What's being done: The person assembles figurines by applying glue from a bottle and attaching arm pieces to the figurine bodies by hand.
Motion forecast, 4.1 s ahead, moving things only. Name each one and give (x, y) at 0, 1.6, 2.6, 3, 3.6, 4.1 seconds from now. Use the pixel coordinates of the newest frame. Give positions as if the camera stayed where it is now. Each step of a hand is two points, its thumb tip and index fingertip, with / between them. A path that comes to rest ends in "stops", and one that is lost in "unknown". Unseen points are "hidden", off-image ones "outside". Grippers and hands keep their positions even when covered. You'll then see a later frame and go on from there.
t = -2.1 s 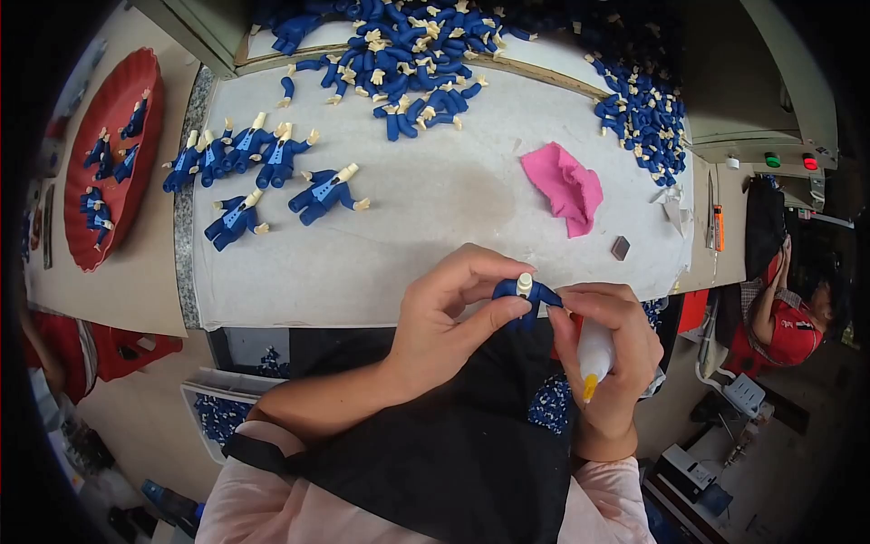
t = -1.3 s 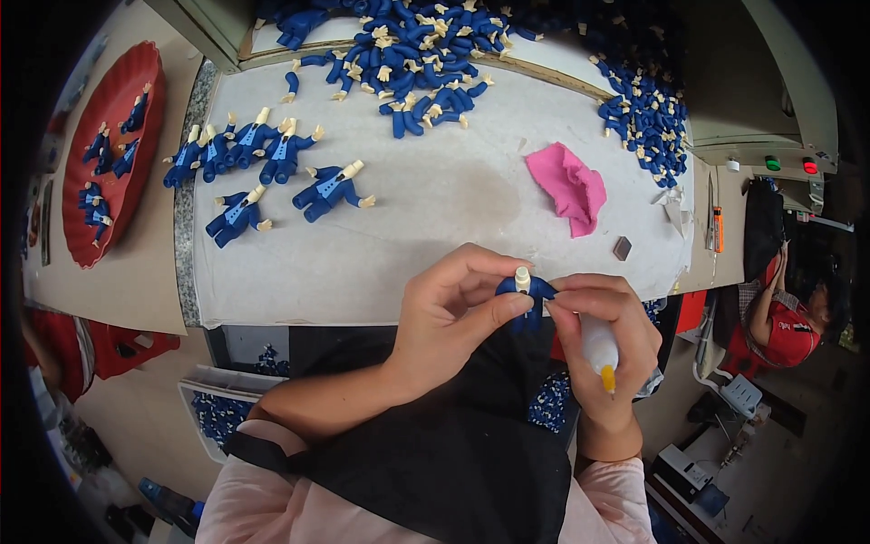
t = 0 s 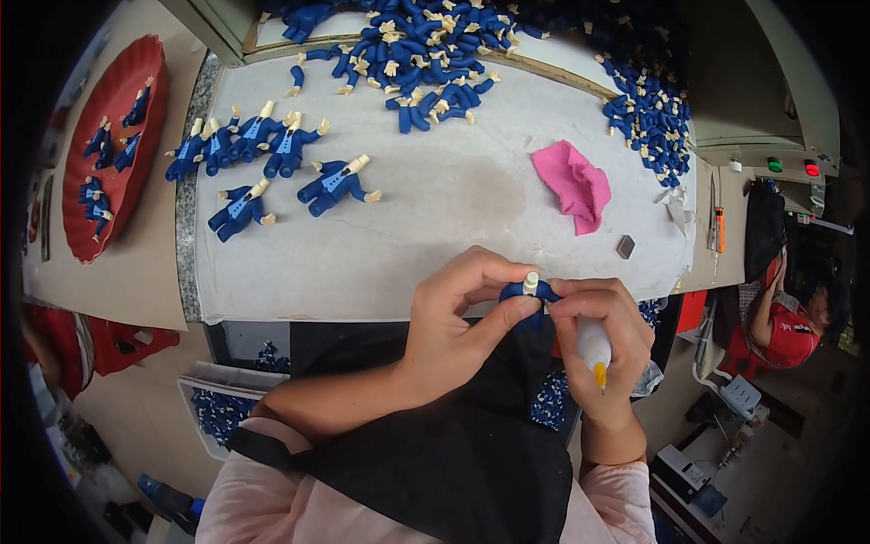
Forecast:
glue bottle with yellow nozzle: (594, 344) (586, 341) (554, 362) (569, 329) (596, 321) (601, 322)
blue figurine body: (530, 299) (524, 298) (541, 292) (534, 292) (334, 207) hidden
left hand: (528, 305)/(529, 278) (518, 306)/(524, 281) (510, 279)/(542, 253) (515, 294)/(543, 260) (350, 183)/(343, 162) (531, 24)/(538, 3)
right hand: (563, 312)/(564, 311) (549, 314)/(558, 289) (530, 311)/(562, 296) (514, 305)/(557, 283) (556, 296)/(581, 277) (564, 299)/(591, 280)

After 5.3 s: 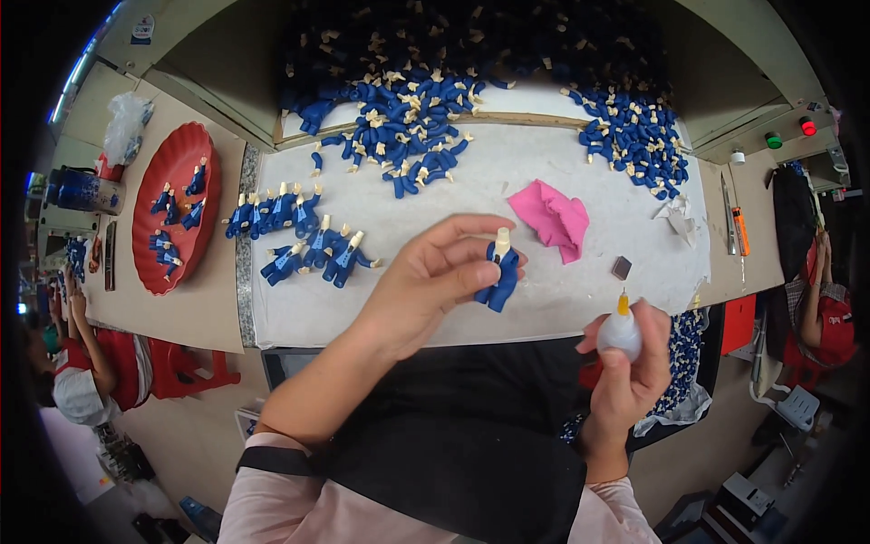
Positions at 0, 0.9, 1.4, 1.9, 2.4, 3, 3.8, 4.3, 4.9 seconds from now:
glue bottle with yellow nozzle: (618, 335) (638, 371) (583, 392) (553, 391) (551, 385) (543, 388) stops
blue figurine body: (499, 275) (502, 316) (494, 313) (494, 323) (491, 318) (491, 320) (484, 305) (487, 311) (489, 315)
left hand: (497, 271)/(507, 235) (503, 317)/(520, 269) (470, 298)/(500, 278) (469, 302)/(499, 288) (469, 299)/(497, 286) (467, 300)/(496, 286) (465, 299)/(487, 276) (466, 296)/(494, 280) (470, 301)/(499, 287)
right hand: (598, 350)/(629, 310) (642, 391)/(664, 355) (536, 413)/(619, 388) (508, 412)/(576, 390) (507, 403)/(571, 385) (501, 404)/(559, 387) stops

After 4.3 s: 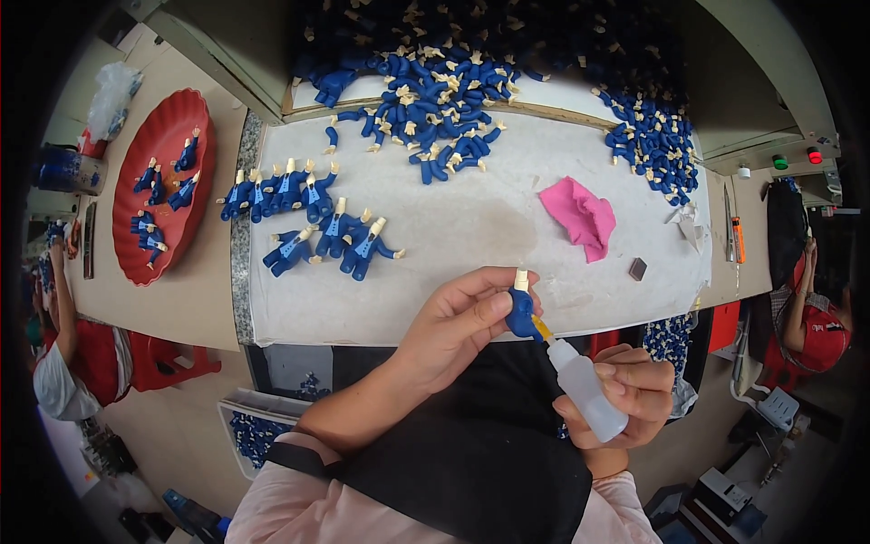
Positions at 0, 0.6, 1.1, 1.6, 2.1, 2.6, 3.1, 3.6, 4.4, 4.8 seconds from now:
glue bottle with yellow nozzle: (586, 390) (582, 391) (583, 391) (675, 250) (626, 161) (643, 333) (612, 340) (598, 353) (553, 406) (573, 404)
blue figurine body: (521, 310) (522, 315) (519, 310) (503, 306) (494, 296) (527, 310) (529, 312) (532, 315) (525, 316) (528, 326)
blue figurine arm piece: hidden hidden hidden hidden hidden (577, 298) (551, 311) (543, 313) (523, 326) (517, 327)
left hand: (502, 294)/(527, 279) (505, 300)/(531, 286) (502, 296)/(525, 278) (479, 289)/(511, 268) (468, 281)/(499, 258) (503, 296)/(531, 275) unknown
right hand: (540, 406)/(603, 388) (537, 408)/(602, 388) (540, 407)/(602, 385) (653, 254)/(671, 237) (616, 162)/(630, 154) (583, 315)/(588, 300) (552, 324)/(559, 307) (551, 319)/(554, 305) (534, 353)/(539, 342) (533, 364)/(550, 348)

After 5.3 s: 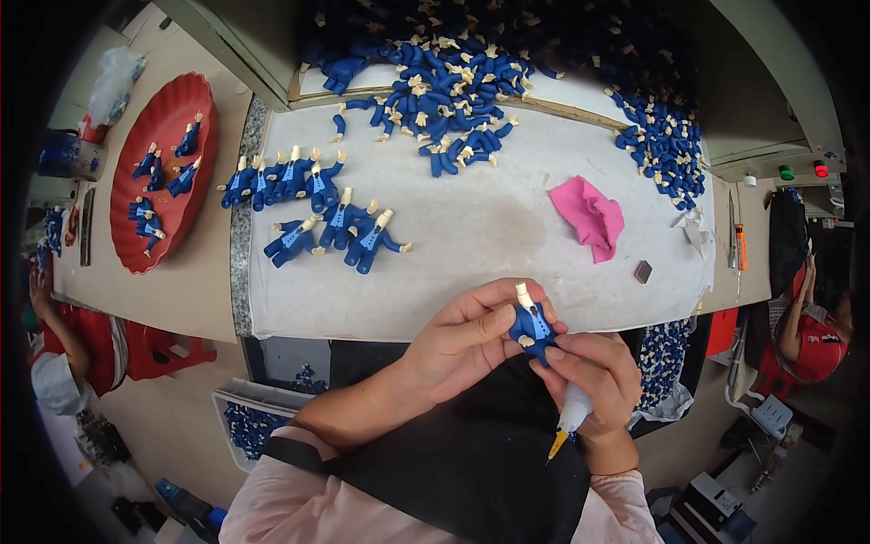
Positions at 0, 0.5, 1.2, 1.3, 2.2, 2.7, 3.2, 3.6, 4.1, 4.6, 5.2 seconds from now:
glue bottle with yellow nozzle: (574, 408) (571, 405) (587, 371) (609, 357) (600, 398) (592, 393) (591, 400) (588, 398) (592, 397) (635, 246) (557, 93)
blue figurine body: (531, 326) (526, 324) (518, 318) (519, 319) (524, 332) (525, 329) (522, 326) (524, 328) (522, 324) (492, 294) (485, 294)
left hand: (506, 308)/(540, 294) (502, 309)/(535, 296) (504, 302)/(532, 270) (504, 300)/(532, 272) (514, 315)/(543, 287) (516, 314)/(541, 284) (512, 309)/(539, 281) (513, 309)/(541, 280) (516, 314)/(542, 282) (473, 281)/(499, 247) (466, 277)/(498, 248)
right hand: (535, 364)/(553, 352) (528, 363)/(549, 348) (554, 378)/(604, 345) (577, 372)/(626, 338) (547, 416)/(620, 394) (543, 406)/(617, 391) (541, 410)/(613, 396) (539, 412)/(612, 397) (537, 416)/(606, 391) (612, 249)/(641, 221) (534, 89)/(526, 72)

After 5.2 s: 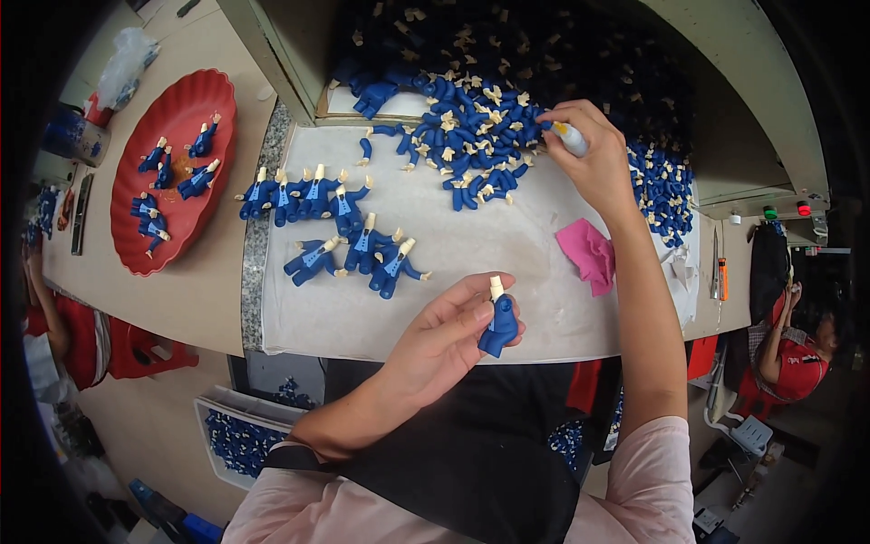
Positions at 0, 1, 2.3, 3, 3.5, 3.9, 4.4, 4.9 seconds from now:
glue bottle with yellow nozzle: (571, 139) (599, 370) (585, 383) (585, 353) (585, 351) (567, 383) (559, 400) (590, 350)
blue figurine body: (499, 322) (540, 341) (536, 343) (530, 334) (530, 330) (537, 329) (543, 342) (477, 289)
blue figurine arm piece: (545, 125) (556, 332) (553, 341) (548, 325) (546, 321) (522, 336) (514, 340) (496, 285)
left hand: (484, 307)/(511, 281) (529, 339)/(535, 305) (535, 347)/(539, 327) (531, 331)/(532, 313) (529, 329)/(532, 311) (514, 329)/(529, 304) (511, 309)/(545, 313) (475, 295)/(480, 268)
right hand: (550, 133)/(545, 116) (564, 340)/(572, 331) (557, 350)/(564, 339) (556, 335)/(561, 327) (553, 332)/(558, 326) (522, 354)/(561, 324) (532, 361)/(557, 341) (544, 342)/(576, 316)

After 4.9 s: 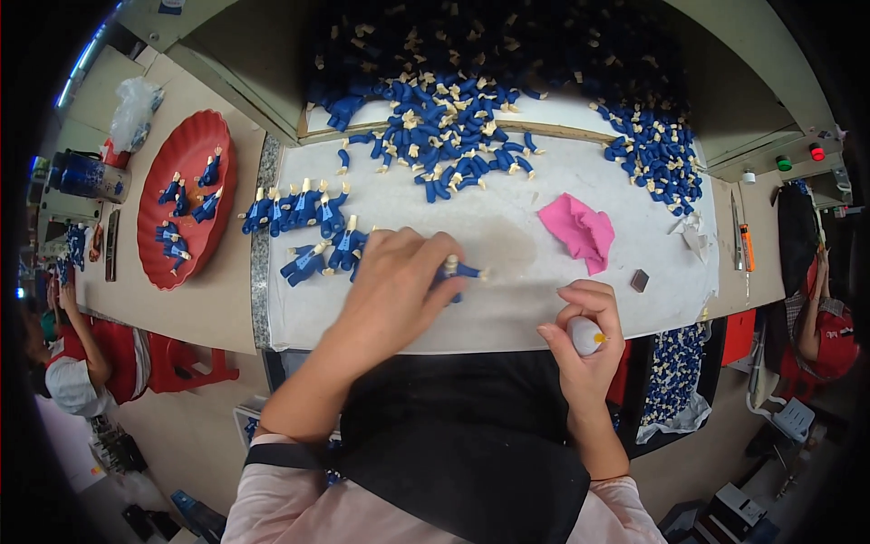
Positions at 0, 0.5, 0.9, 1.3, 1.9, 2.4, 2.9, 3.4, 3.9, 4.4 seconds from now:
glue bottle with yellow nozzle: (585, 335) (610, 338) (624, 337) (647, 365) (590, 396) (583, 394) (579, 396) (575, 395) (580, 392) (619, 380)
blue figurine body: (447, 277) (412, 259) stops
blue figurine body: hidden hidden (572, 75) (517, 319) (520, 334) (522, 334) (517, 323) (516, 320) (523, 331) (512, 317)
blue figurine arm piece: (469, 272) (429, 246) stops
left hand: (454, 285)/(454, 258) (572, 46)/(571, 35) (590, 101)/(586, 50) (505, 305)/(524, 268) (499, 318)/(526, 295) (503, 320)/(532, 296) (502, 317)/(524, 288) (503, 317)/(524, 285) (508, 322)/(534, 296) (499, 311)/(520, 282)
right hand: (534, 329)/(564, 298) (583, 342)/(619, 292) (614, 349)/(631, 305) (630, 381)/(662, 343) (541, 417)/(611, 393) (537, 419)/(600, 389) (533, 415)/(594, 393) (529, 418)/(591, 385) (534, 416)/(597, 383) (574, 403)/(651, 369)

